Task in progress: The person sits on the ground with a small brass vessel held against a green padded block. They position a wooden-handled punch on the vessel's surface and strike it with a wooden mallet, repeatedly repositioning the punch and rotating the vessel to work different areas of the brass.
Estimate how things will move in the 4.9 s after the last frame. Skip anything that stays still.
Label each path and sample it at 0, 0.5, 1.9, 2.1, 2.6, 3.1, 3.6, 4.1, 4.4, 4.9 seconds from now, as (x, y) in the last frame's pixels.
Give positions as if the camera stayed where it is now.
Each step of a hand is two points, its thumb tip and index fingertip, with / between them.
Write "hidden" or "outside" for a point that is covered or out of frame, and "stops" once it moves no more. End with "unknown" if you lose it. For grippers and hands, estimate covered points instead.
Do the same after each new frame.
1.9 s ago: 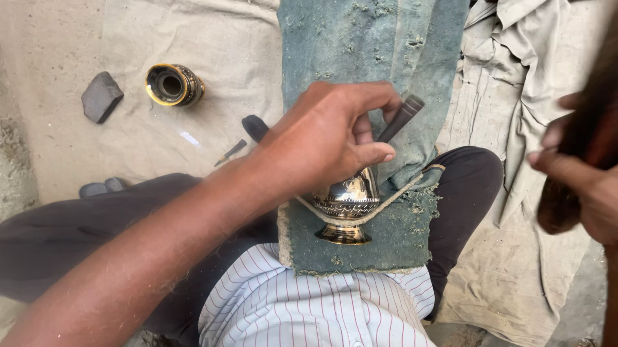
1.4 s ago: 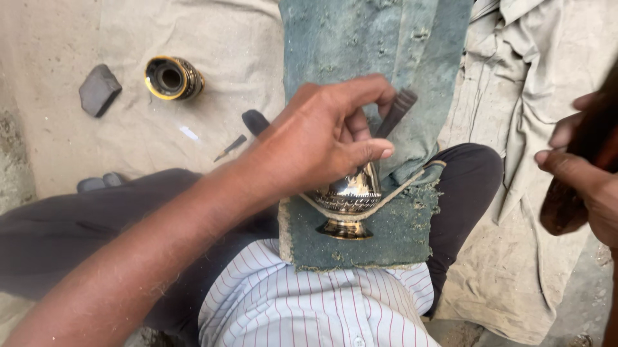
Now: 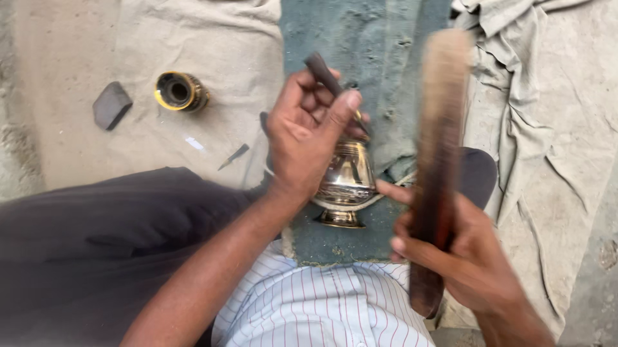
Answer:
dark-handled engraving punch: (338, 93) (353, 84) (445, 95) (445, 91) (447, 91) (454, 102) (456, 110) (458, 107) stops
wooden stick mallet: (436, 173) (437, 170) (605, 106) (591, 124) outside outside (614, 151) outside outside outside
small engraved brass vessel: (345, 179) (350, 171) (378, 112) stops
left hand: (351, 85)/(337, 64) (370, 86)/(357, 64) (442, 123)/(462, 70) (439, 118)/(463, 64) (439, 117)/(466, 62) (443, 129)/(478, 74) (440, 136)/(481, 85) (437, 137)/(483, 83) (442, 130)/(492, 75) (440, 131)/(491, 72)
right hand: (394, 233)/(397, 185) (406, 234)/(407, 188) (617, 178)/(616, 144) (612, 180)/(612, 136) (607, 188)/(614, 164) (612, 199)/outside outside outside outside outside

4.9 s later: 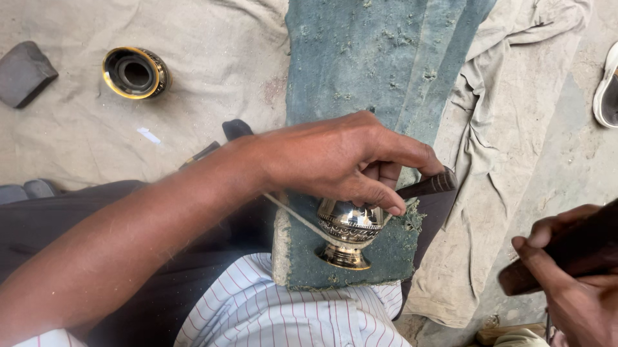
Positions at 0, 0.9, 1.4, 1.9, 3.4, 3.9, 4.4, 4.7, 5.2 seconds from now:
dark-handled engraving punch: (413, 190) (416, 198) (434, 158) (425, 183) (438, 179) (438, 177) (436, 172) (433, 169) (431, 168)
wooden stick mallet: (582, 246) (601, 229) (601, 294) (585, 266) (497, 174) (587, 158) (600, 163) (570, 152) (609, 161)
left hand: (398, 213)/(438, 169) (399, 218)/(438, 177) (425, 188)/(461, 135) (423, 212)/(442, 154) (431, 211)/(454, 158) (436, 207)/(457, 147) (431, 205)/(450, 141) (429, 203)/(447, 142) (427, 199)/(447, 135)
right hand: (521, 252)/(532, 234) (527, 267)/(546, 243) (502, 260)/(531, 243) (535, 252)/(568, 237) (499, 232)/(507, 204) (509, 220)/(525, 190) (521, 221)/(534, 190) (524, 220)/(542, 190) (534, 215)/(547, 181)

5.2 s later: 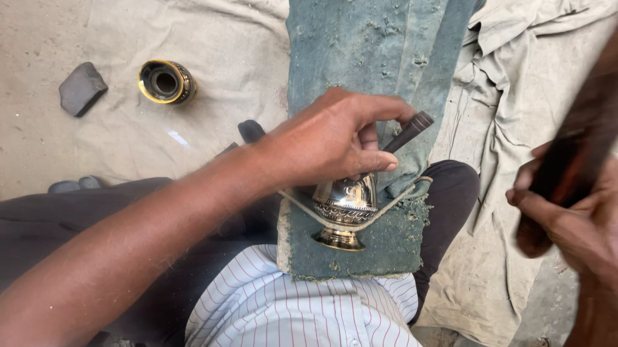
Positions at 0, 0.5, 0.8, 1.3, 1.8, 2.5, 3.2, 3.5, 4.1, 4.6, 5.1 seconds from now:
dark-handled engraving punch: (396, 144) (396, 143) (396, 143) (396, 146) (402, 150) (393, 150) (361, 110) (360, 94) (330, 124) (353, 125) (379, 147)
wooden stick mallet: (579, 143) (534, 132) (500, 144) (572, 130) (572, 202) (584, 198) (509, 165) (438, 180) (432, 185) (422, 187) (537, 212)
left hand: (390, 167)/(411, 117) (389, 165)/(410, 116) (390, 167)/(413, 116) (389, 170)/(412, 125) (393, 175)/(414, 124) (388, 175)/(409, 121) (375, 137)/(385, 86) (373, 109)/(361, 73) (345, 132)/(330, 106) (369, 139)/(361, 112) (375, 171)/(380, 125)
right hand: (514, 196)/(525, 164) (501, 202)/(508, 178) (501, 211)/(506, 198) (515, 198)/(533, 174) (544, 188)/(583, 161) (531, 197)/(549, 173) (480, 220)/(491, 201) (403, 240)/(405, 206) (388, 242)/(392, 205) (382, 246)/(391, 210) (473, 221)/(498, 200)

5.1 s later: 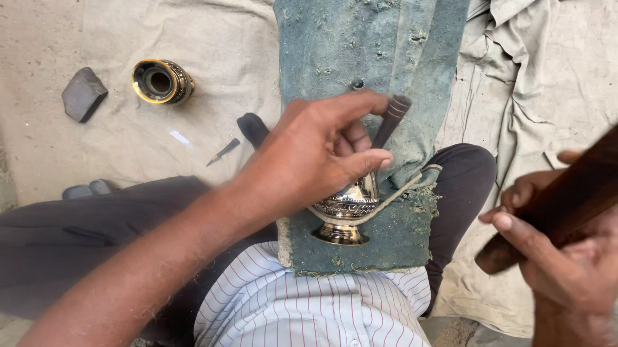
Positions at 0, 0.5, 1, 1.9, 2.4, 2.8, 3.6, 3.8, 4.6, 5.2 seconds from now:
dark-handled engraving punch: (384, 134) (393, 137) (394, 140) (396, 145) (398, 146) (399, 151) (402, 156) stops
wooden stick mallet: (570, 198) (565, 114) (508, 133) (538, 120) (586, 143) (554, 143) (603, 189) (608, 200) (614, 192) (553, 186)
left hand: (381, 161)/(385, 110) (394, 161)/(404, 118) (390, 166)/(399, 121) (391, 171)/(411, 121) (392, 174)/(416, 126) (390, 179)/(417, 130) (384, 180)/(422, 128) (387, 180)/(425, 128) (385, 181)/(430, 130) (386, 181)/(431, 136)
right hand: (494, 210)/(523, 186) (525, 193)/(534, 167) (531, 188)/(531, 159) (520, 202)/(524, 173) (517, 208)/(527, 178) (516, 216)/(528, 193) (521, 230)/(536, 208) (529, 231)/(544, 210) (522, 230)/(542, 216) (533, 241)/(545, 223)

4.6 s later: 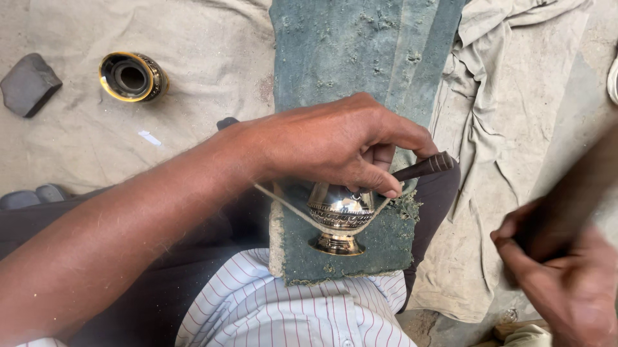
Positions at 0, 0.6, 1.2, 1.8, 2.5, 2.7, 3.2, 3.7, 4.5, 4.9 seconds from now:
dark-handled engraving punch: (409, 173) (410, 175) (421, 157) (409, 162) (406, 157) (405, 156) (403, 152) (401, 150) (400, 145) (397, 144)
wooden stick mallet: (570, 202) (520, 196) (553, 225) (468, 175) (498, 166) (460, 169) (467, 167) (531, 151) (533, 148) (469, 142)
left hand: (397, 195)/(434, 149) (397, 195)/(435, 154) (418, 180)/(449, 129) (417, 186)/(439, 143) (402, 180)/(416, 140) (400, 180)/(420, 136) (403, 175)/(420, 128) (411, 171)/(424, 125) (404, 167)/(419, 121) (395, 168)/(408, 125)
right hand: (497, 234)/(513, 221) (504, 243)/(515, 227) (490, 234)/(513, 219) (466, 230)/(470, 212) (468, 212)/(476, 194) (465, 226)/(468, 207) (470, 212)/(476, 194) (474, 195)/(485, 170) (482, 192)/(490, 160) (475, 203)/(478, 179)

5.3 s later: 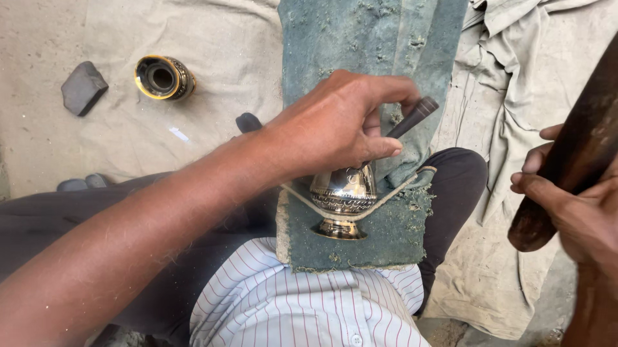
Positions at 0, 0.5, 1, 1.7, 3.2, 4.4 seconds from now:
dark-handled engraving punch: (402, 128) (403, 129) (405, 134) (405, 136) (379, 103) (368, 128)
wooden stick mallet: (581, 140) (554, 123) (584, 180) (576, 193) (528, 142) (407, 180)
small engraved brass vessel: (343, 188) (343, 188) (343, 188) (343, 188) (343, 188) (343, 201)
left hand: (399, 153)/(417, 104) (398, 153)/(416, 105) (404, 163)/(417, 125) (401, 159)/(413, 124) (387, 130)/(399, 78) (382, 141)/(376, 114)
right hand: (518, 182)/(537, 151) (517, 196)/(520, 168) (530, 183)/(552, 156) (547, 173)/(586, 149) (493, 207)/(506, 182) (366, 232)/(376, 200)

